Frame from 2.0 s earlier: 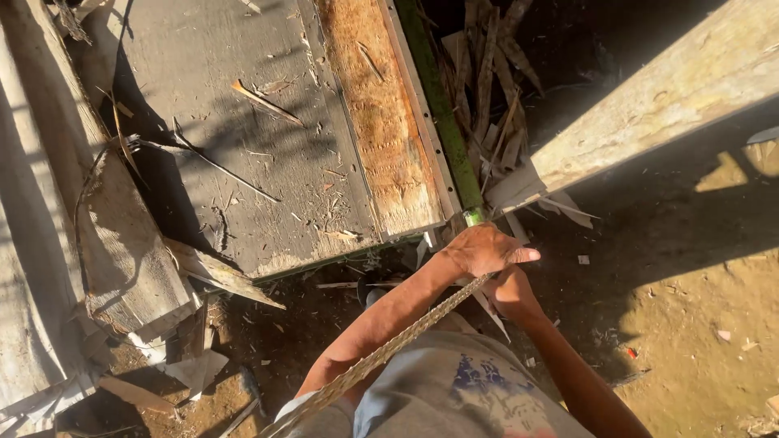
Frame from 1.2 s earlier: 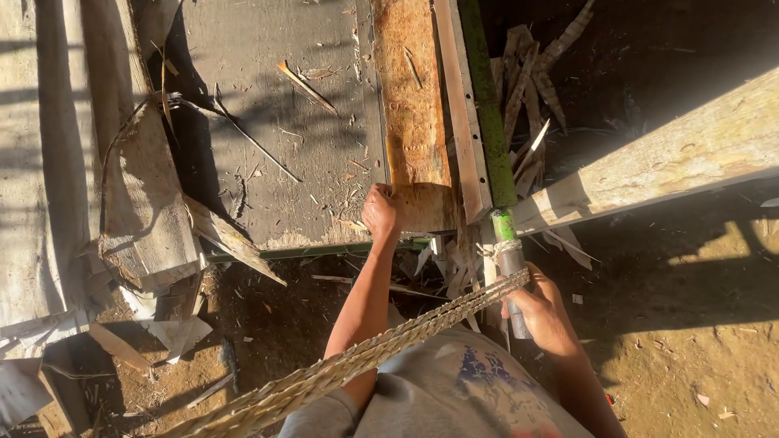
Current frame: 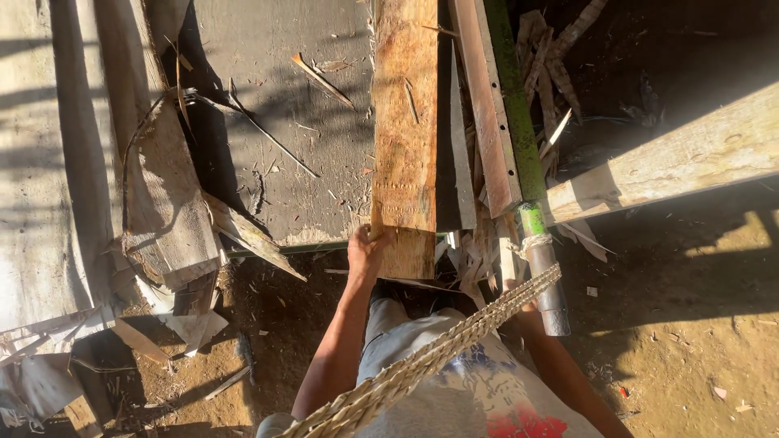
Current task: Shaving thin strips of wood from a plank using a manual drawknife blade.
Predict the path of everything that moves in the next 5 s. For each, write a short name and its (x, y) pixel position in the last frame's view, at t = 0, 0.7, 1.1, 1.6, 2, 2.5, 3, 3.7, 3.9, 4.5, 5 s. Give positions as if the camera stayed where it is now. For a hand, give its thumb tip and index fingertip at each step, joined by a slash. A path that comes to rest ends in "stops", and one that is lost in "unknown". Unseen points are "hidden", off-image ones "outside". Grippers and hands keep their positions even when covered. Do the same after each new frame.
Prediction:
long orange wood veneer plank: (405, 140) (405, 119) (400, 124) (391, 105) (373, 167) (367, 170) (369, 173) (356, 159) (329, 152) (387, 105) (425, 112)
small wood splinter: (441, 30) (441, 30) (441, 30) (441, 30) (441, 30) (441, 30) (368, 140) (346, 249) (363, 272) hidden hidden
left hand: (392, 231)/(383, 226) (446, 235)/(397, 202) (423, 226)/(409, 205) (382, 259)/(384, 244) (361, 321)/(362, 308) (364, 285)/(355, 254) (364, 298)/(356, 271) (355, 292)/(346, 265) (319, 267)/(314, 248) (374, 145)/(373, 153) (428, 238)/(404, 200)
right hand: (505, 289)/(502, 286) (515, 339)/(511, 339) (499, 334)/(493, 323) (419, 271)/(413, 252) (402, 219)/(409, 207) (420, 151)/(417, 121) (409, 169)/(407, 185) (392, 270)/(388, 274) (402, 291)/(392, 277) (444, 260)/(445, 248) (468, 260)/(470, 255)

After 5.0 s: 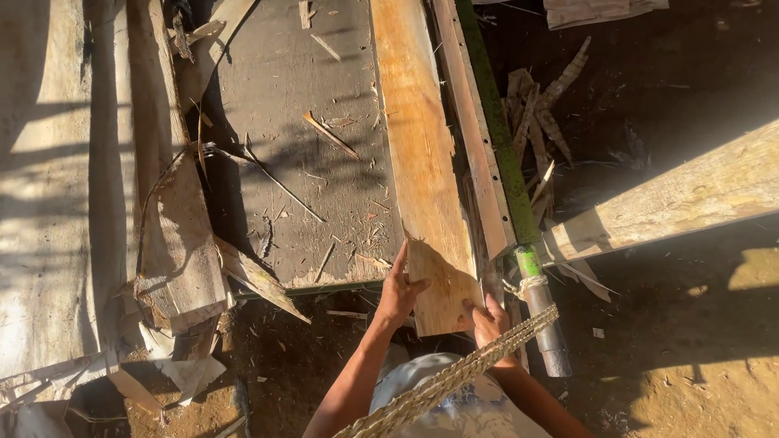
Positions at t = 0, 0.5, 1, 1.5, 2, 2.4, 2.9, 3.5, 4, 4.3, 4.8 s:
long orange wood veneer plank: (424, 164) (429, 166) (433, 170) (435, 166) (435, 159) (442, 168) (447, 175) (425, 158) (429, 189) (427, 223) (411, 209)
green cutter blade lever with pipe handle: (494, 164) (492, 165) (493, 163) (484, 168) (482, 165) (479, 172) (485, 182) (485, 171) (502, 186) (496, 191) (496, 191)
left hand: (427, 283)/(403, 245) (435, 301)/(412, 263) (440, 313)/(418, 272) (440, 295)/(417, 259) (443, 268)/(418, 234) (445, 262)/(420, 229) (445, 261)/(421, 225) (425, 252)/(404, 227) (426, 285)/(418, 271) (430, 313)/(431, 308) (415, 292)/(414, 293)
right hand: (467, 305)/(468, 300) (566, 316)/(530, 307) (549, 355)/(548, 326) (529, 346)/(536, 305) (522, 329)/(535, 311) (511, 332)/(527, 314) (499, 325)/(508, 317) (508, 328)/(515, 315) (545, 316)/(527, 302) (486, 315)/(476, 318) (504, 338)/(501, 338)

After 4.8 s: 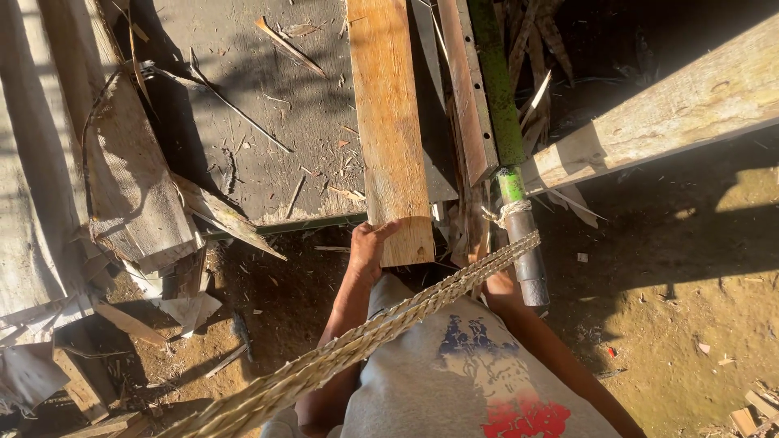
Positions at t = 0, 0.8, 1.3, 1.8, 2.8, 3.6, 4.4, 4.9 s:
long orange wood veneer plank: (388, 134) (366, 110) (324, 121) (266, 188) (228, 194) (237, 139) (315, 220) (285, 148)
green cutter blade lever with pipe handle: (488, 109) (488, 109) (488, 109) (488, 109) (488, 109) (470, 96) (462, 57) (462, 57)
left hand: (397, 223)/(396, 224) (370, 237)/(365, 231) (246, 332)/(246, 319) unknown
right hand: (488, 265)/(485, 266) (487, 303)/(488, 297) (330, 202)/(336, 175) (280, 178)/(282, 178) (476, 232)/(466, 226) (493, 259)/(509, 236) (500, 238)/(505, 217) (464, 292)/(467, 254)

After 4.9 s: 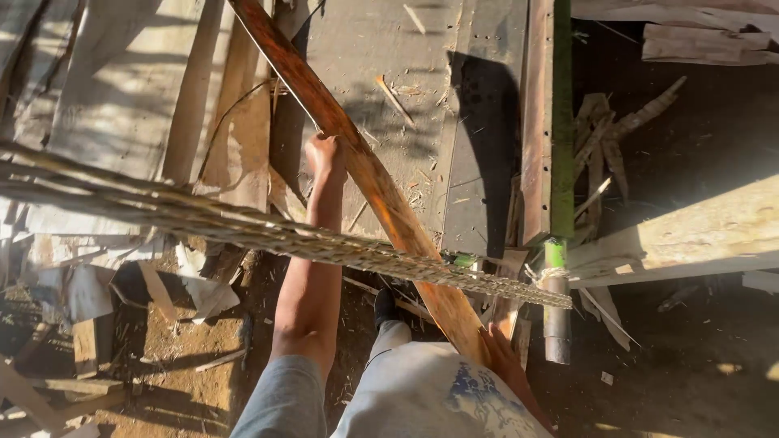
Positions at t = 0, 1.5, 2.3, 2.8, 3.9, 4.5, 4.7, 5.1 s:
long orange wood veneer plank: (369, 176) (491, 169) (495, 153) (498, 165) (494, 149) (496, 159) (497, 147) (497, 147)
green cutter blade lever with pipe handle: (551, 152) (560, 151) (541, 163) (532, 181) (546, 160) (544, 173) (540, 177) (557, 175)
left hand: (336, 133)/(333, 125) (457, 294)/(446, 267) (464, 238)/(458, 213) (472, 240)/(462, 213) (456, 235)/(454, 200) (454, 223)/(461, 193) (531, 245)/(541, 236) (606, 330)/(566, 314)
right hand: (475, 361)/(490, 326) (538, 323)/(553, 294) (517, 321)/(537, 298) (499, 321)/(510, 316) (521, 309)/(536, 300) (510, 314)/(524, 306) (520, 330)/(525, 321) (551, 312)/(552, 306)

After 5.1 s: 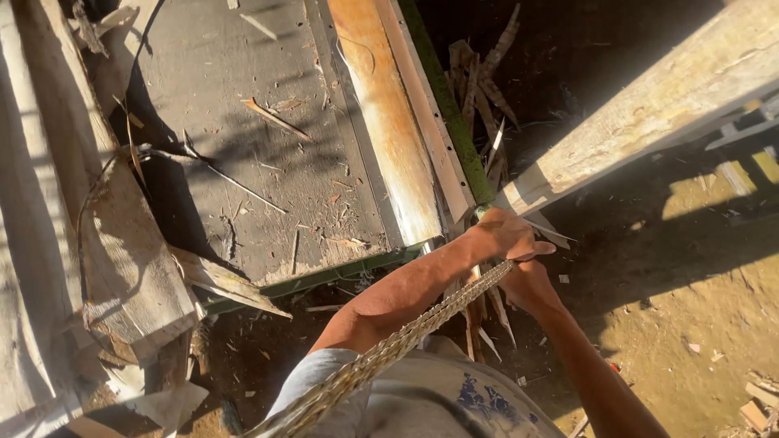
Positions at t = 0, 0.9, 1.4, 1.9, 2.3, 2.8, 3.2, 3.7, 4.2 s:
long orange wood veneer plank: (387, 122) (387, 122) (382, 122) (376, 133) (376, 118) (367, 112) (359, 104) (276, 204) (267, 269)
green cutter blade lever with pipe handle: (448, 134) (437, 123) (434, 122) (433, 133) (416, 118) stops
left hand: (552, 256)/(514, 255) (549, 245)/(503, 254) (433, 210)/(411, 188) (407, 227)/(370, 207) (389, 225)/(374, 209) (364, 263)/(359, 253) (350, 256)/(347, 247) (256, 278)/(262, 286) (222, 413)/(224, 408)
right hand: (500, 261)/(499, 255) (485, 274)/(490, 280) (476, 272)/(487, 259) (471, 267)/(479, 257) (467, 262)/(462, 251) (415, 225)/(415, 232) (413, 224)/(412, 231) (287, 391)/(285, 388) (294, 261)/(305, 257)

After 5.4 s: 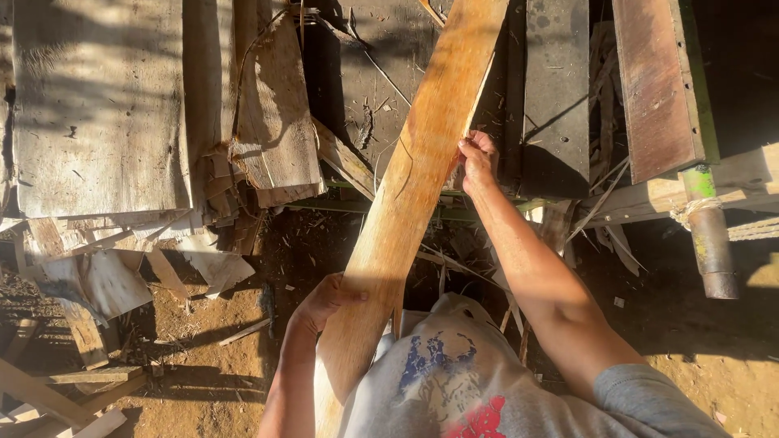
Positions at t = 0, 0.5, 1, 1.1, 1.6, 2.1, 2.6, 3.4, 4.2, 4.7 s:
long orange wood veneer plank: (404, 207) (400, 208) (395, 193) (393, 186) (402, 151) (381, 147) (385, 136) (391, 163) (347, 153) (308, 157)
long thin wood sliver: (453, 176) (419, 250) (442, 170) (454, 187) (485, 59) (466, 72) (447, 173) (465, 197) (498, 191) hidden
left hand: (368, 298)/(370, 285) (360, 301)/(364, 287) (358, 293)/(353, 282) (360, 291)/(352, 281) (364, 267)/(368, 238) (375, 76)/(372, 67) (381, 82)/(371, 82) (387, 123)/(379, 114) (348, 112)/(338, 95) (105, 51)/(97, 45)
right hand: (460, 138)/(463, 133) (467, 115)/(475, 107) (464, 106)/(464, 91) (471, 101)/(470, 88) (486, 42)/(488, 36) (471, 70)/(465, 77) (432, 192)/(431, 194) (459, 176)/(453, 175) (527, 151)/(530, 146) (489, 231)/(475, 228)

